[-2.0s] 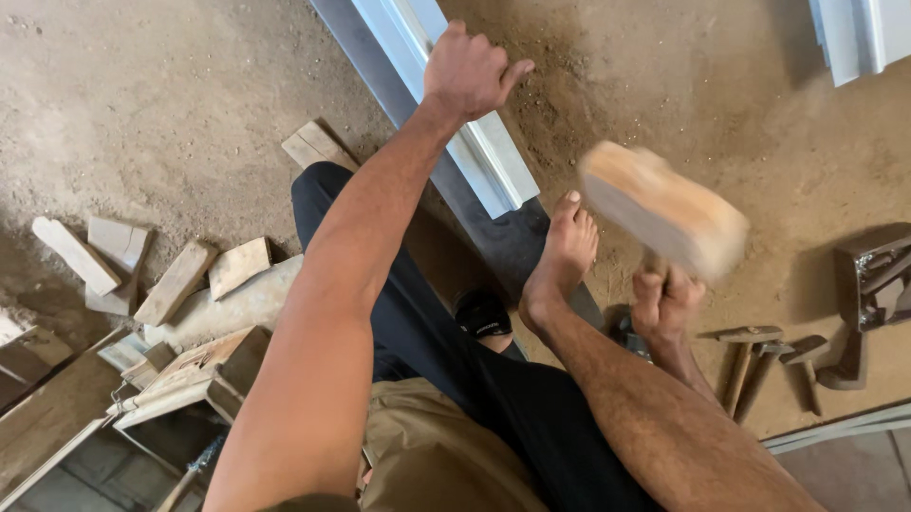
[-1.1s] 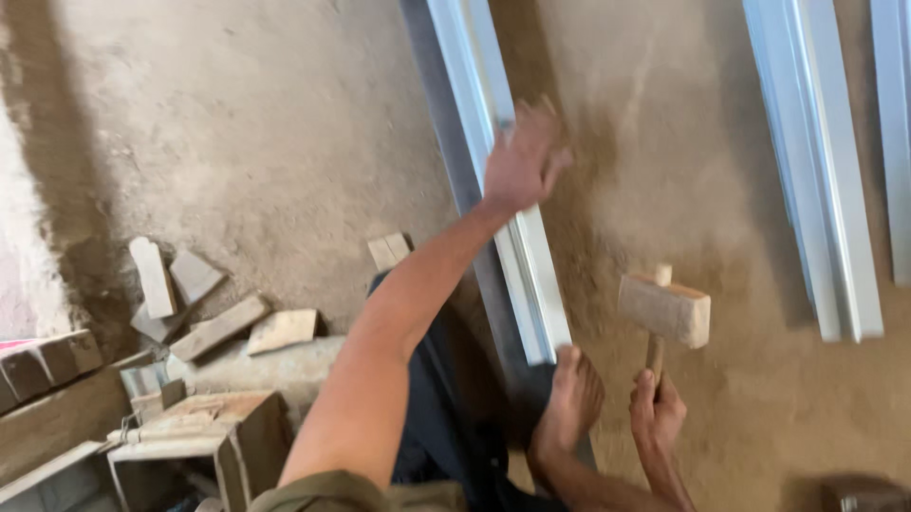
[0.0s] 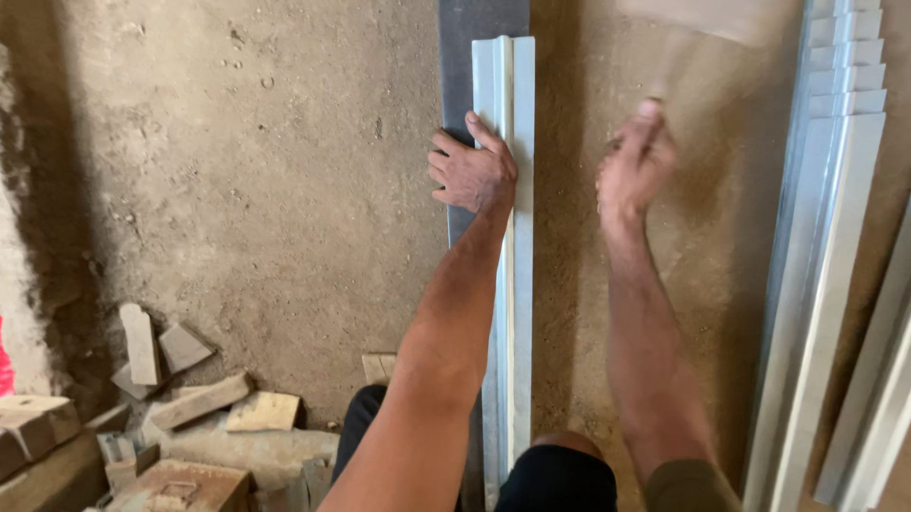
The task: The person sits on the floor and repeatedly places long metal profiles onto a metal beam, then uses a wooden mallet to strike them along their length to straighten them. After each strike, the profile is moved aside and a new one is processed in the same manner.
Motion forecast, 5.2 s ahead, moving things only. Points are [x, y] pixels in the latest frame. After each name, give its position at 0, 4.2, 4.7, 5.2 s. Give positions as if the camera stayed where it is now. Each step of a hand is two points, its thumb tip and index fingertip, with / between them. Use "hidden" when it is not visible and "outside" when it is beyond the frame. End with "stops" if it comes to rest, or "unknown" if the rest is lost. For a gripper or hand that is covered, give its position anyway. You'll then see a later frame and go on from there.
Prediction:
wooden mallet: [690, 28] [625, 510] [564, 507] [606, 473]
long ridged metal profile: [504, 256] [502, 367] [505, 364] [508, 361]
left hand: [472, 115]/[445, 136] [573, 404]/[548, 379] unknown
right hand: [629, 118]/[604, 135] outside outside [576, 511]/outside

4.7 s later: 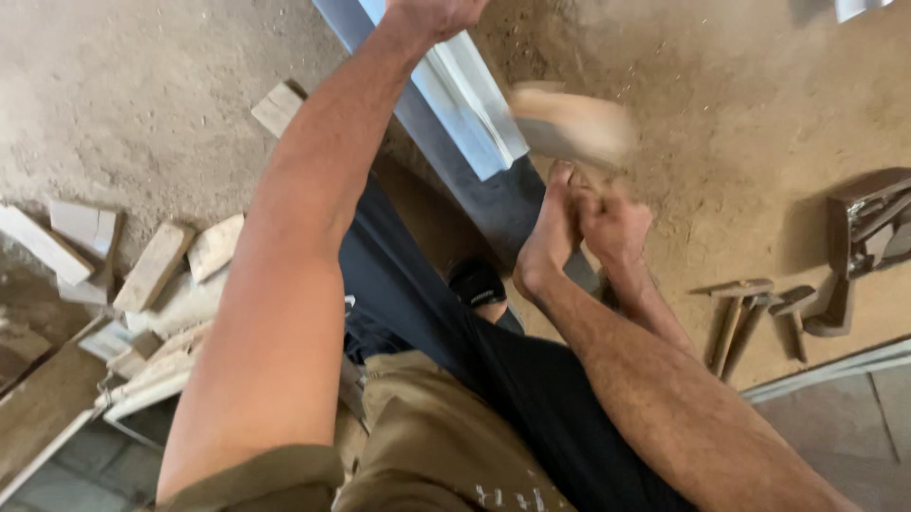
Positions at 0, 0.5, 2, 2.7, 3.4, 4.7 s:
wooden mallet: [576, 135] [636, 110] [643, 115] [643, 115] [643, 115] [664, 218]
long ridged metal profile: [418, 28] [414, 12] outside stops
long ridged metal profile: [861, 7] [861, 7] [861, 7] outside outside [413, 14]
right hand: [560, 179]/[543, 188] [623, 177]/[645, 172] outside [508, 152]/[535, 118] [481, 134]/[506, 93] [571, 181]/[568, 182]

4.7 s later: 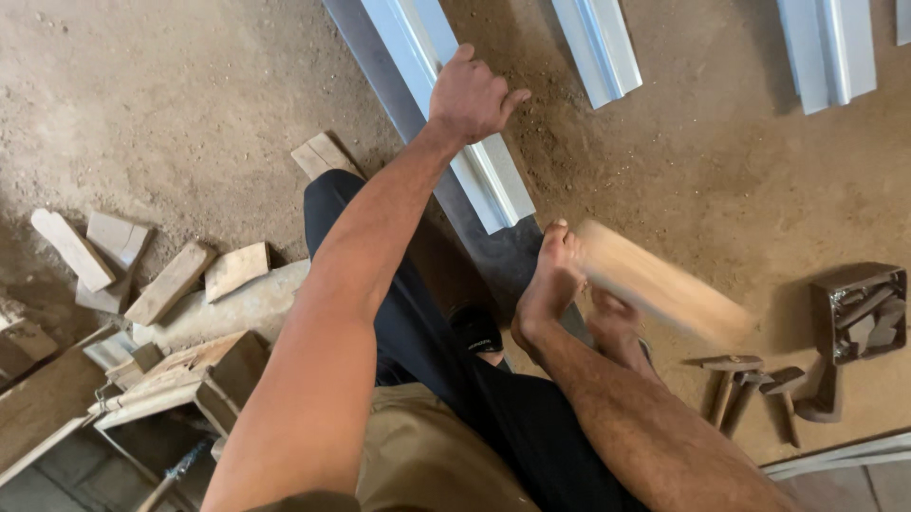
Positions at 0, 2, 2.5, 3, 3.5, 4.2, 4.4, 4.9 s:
wooden mallet: [655, 284] [654, 180] outside outside outside outside outside outside
long ridged metal profile: [441, 85] outside outside outside outside outside stops
right hand: [569, 242]/[566, 243] [628, 235]/[626, 248] outside outside outside outside outside outside

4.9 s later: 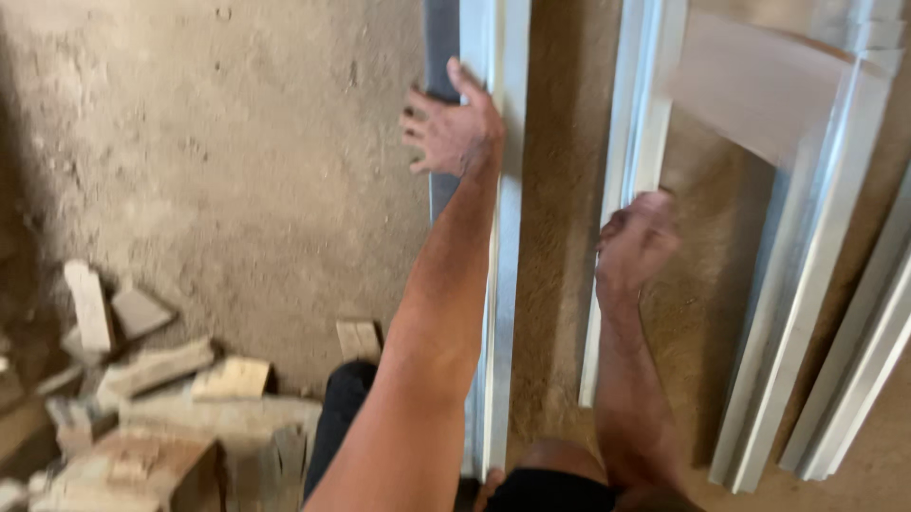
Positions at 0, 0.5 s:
wooden mallet: [740, 97] [693, 176]
right hand: [637, 199]/[603, 214] [618, 267]/[586, 280]

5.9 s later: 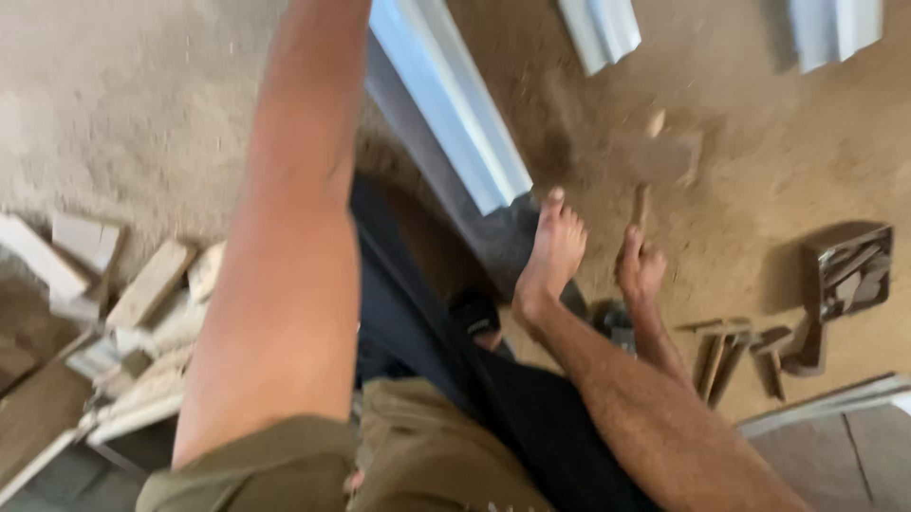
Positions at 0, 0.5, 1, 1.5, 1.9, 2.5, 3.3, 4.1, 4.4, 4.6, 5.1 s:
wooden mallet: [651, 165] [636, 186] [636, 186] [636, 186] [636, 186] [636, 186] [638, 159] [662, 166] [620, 137] [611, 56] outside
long ridged metal profile: [431, 71] outside outside outside outside outside [415, 55] [419, 42] outside outside outside
left hand: [471, 85]/[486, 22] outside unknown
right hand: [576, 219]/[582, 222] [567, 153]/[583, 126] [434, 108]/[473, 32] [458, 128]/[492, 50] [462, 133]/[492, 111] [516, 161]/[538, 137] [613, 240]/[603, 250] [621, 223]/[615, 233] [611, 198]/[601, 210] [604, 121]/[592, 141] outside

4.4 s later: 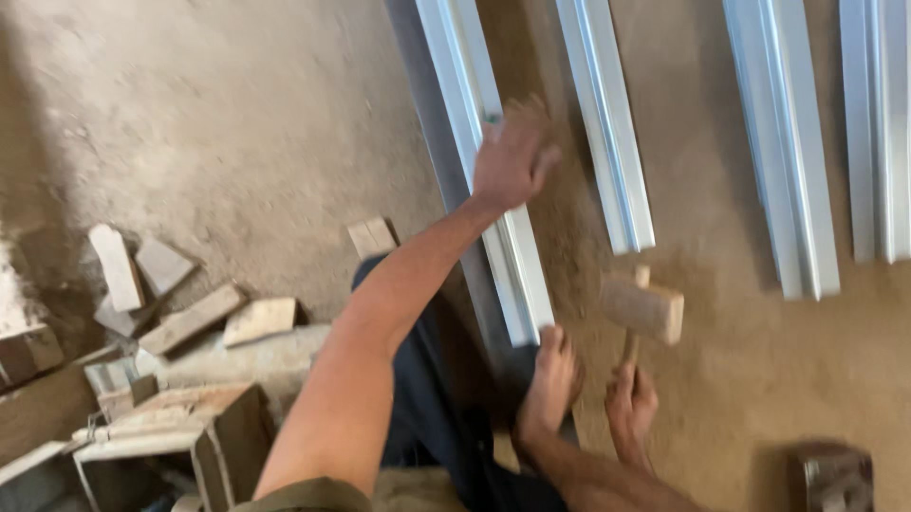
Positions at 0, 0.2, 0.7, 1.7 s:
wooden mallet: [639, 313] [641, 250] outside outside
long ridged metal profile: [484, 156] [478, 129] [465, 79] [468, 68]
left hand: [550, 145]/[527, 116] outside outside outside
right hand: [626, 364]/[614, 372] [630, 299]/[617, 311] outside outside/[546, 12]

